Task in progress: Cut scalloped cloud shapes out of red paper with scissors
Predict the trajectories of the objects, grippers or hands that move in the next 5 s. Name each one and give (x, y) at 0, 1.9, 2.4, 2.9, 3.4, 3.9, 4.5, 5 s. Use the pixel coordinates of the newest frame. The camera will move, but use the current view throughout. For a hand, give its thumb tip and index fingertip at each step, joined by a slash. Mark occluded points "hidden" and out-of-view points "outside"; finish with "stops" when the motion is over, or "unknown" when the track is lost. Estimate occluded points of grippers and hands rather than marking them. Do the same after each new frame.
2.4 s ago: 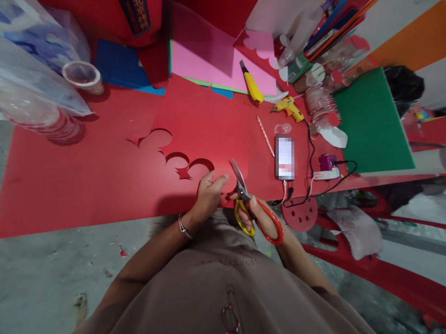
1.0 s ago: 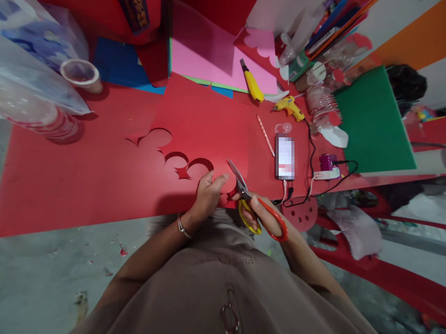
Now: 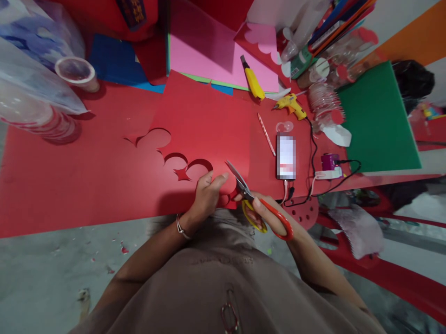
scissors with red and yellow handles: (249, 197) (251, 195) (254, 194) (255, 192) stops
right hand: (252, 198)/(236, 203) (254, 199)/(239, 204) (255, 197)/(243, 204) (258, 196)/(244, 203) (260, 195)/(245, 201) (262, 194)/(245, 200) stops

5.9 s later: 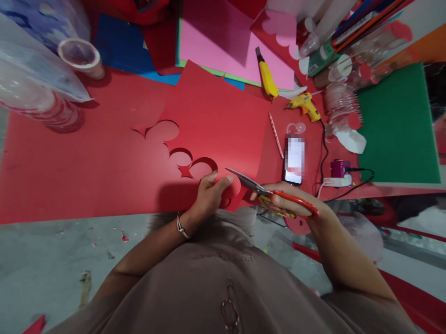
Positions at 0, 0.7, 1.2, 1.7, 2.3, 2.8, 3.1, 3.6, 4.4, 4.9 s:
scissors with red and yellow handles: (263, 191) (265, 190) (265, 190) (244, 198) (213, 217) (201, 221) (191, 219) (184, 209) (186, 206) (185, 206)
red paper sheet with scalloped cutouts: (213, 130) (214, 130) (215, 131) (221, 130) (230, 149) (224, 151) (211, 149) (201, 141) (206, 141) (205, 140)
red paper circle: hidden hidden hidden (211, 179) (181, 190) (165, 194) (154, 188) (148, 180) (154, 183) (154, 184)
left hand: (231, 176)/(219, 190) (232, 176)/(223, 190) (233, 177)/(223, 190) (206, 173)/(208, 180) (198, 186)/(190, 196) (182, 183)/(172, 203) (168, 179)/(163, 202) (154, 175)/(158, 198) (162, 176)/(161, 197) (162, 175)/(161, 196)
right hand: (271, 198)/(252, 203) (273, 199)/(252, 200) (274, 198)/(254, 200) (248, 203)/(228, 209) (203, 236)/(202, 227) (206, 236)/(184, 235) (198, 227)/(186, 245) (186, 219)/(168, 226) (188, 214)/(165, 213) (188, 211)/(166, 212)

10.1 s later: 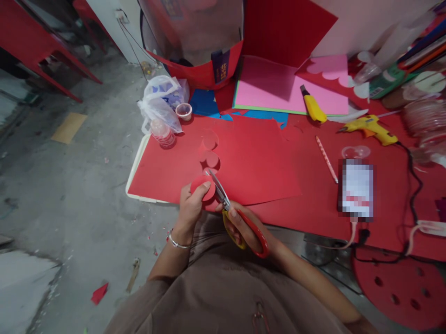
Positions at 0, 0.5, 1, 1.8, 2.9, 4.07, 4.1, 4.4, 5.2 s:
scissors with red and yellow handles: (228, 206) (227, 207) (224, 205) (221, 194) (217, 188) (214, 185) stops
red paper sheet with scalloped cutouts: (249, 163) (247, 165) (241, 163) (237, 154) (234, 151) stops
red paper circle: (203, 188) (201, 189) (199, 187) (194, 176) (191, 173) (189, 172) stops
left hand: (210, 182)/(204, 195) (207, 182)/(203, 195) (205, 181)/(201, 192) (200, 168)/(198, 180) (197, 165)/(197, 177) (195, 165)/(194, 175) stops
right hand: (229, 208)/(215, 214) (228, 208)/(214, 214) (225, 205)/(214, 214) (222, 193)/(212, 203) (218, 187)/(207, 198) (215, 184)/(204, 196) stops

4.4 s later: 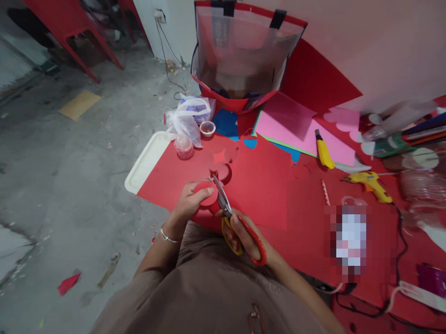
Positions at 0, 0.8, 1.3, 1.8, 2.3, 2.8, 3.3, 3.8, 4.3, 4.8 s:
red paper circle: (206, 193) (204, 195) (204, 195) (203, 196) (202, 196) (201, 196) (199, 196) (197, 196) (197, 197) (194, 197)
left hand: (213, 189)/(209, 196) (213, 191)/(208, 199) (212, 191)/(208, 199) (211, 192)/(206, 199) (211, 192)/(206, 199) (208, 192)/(202, 199) (207, 192)/(201, 199) (205, 192)/(199, 200) (204, 194)/(197, 201) (202, 194)/(202, 195)

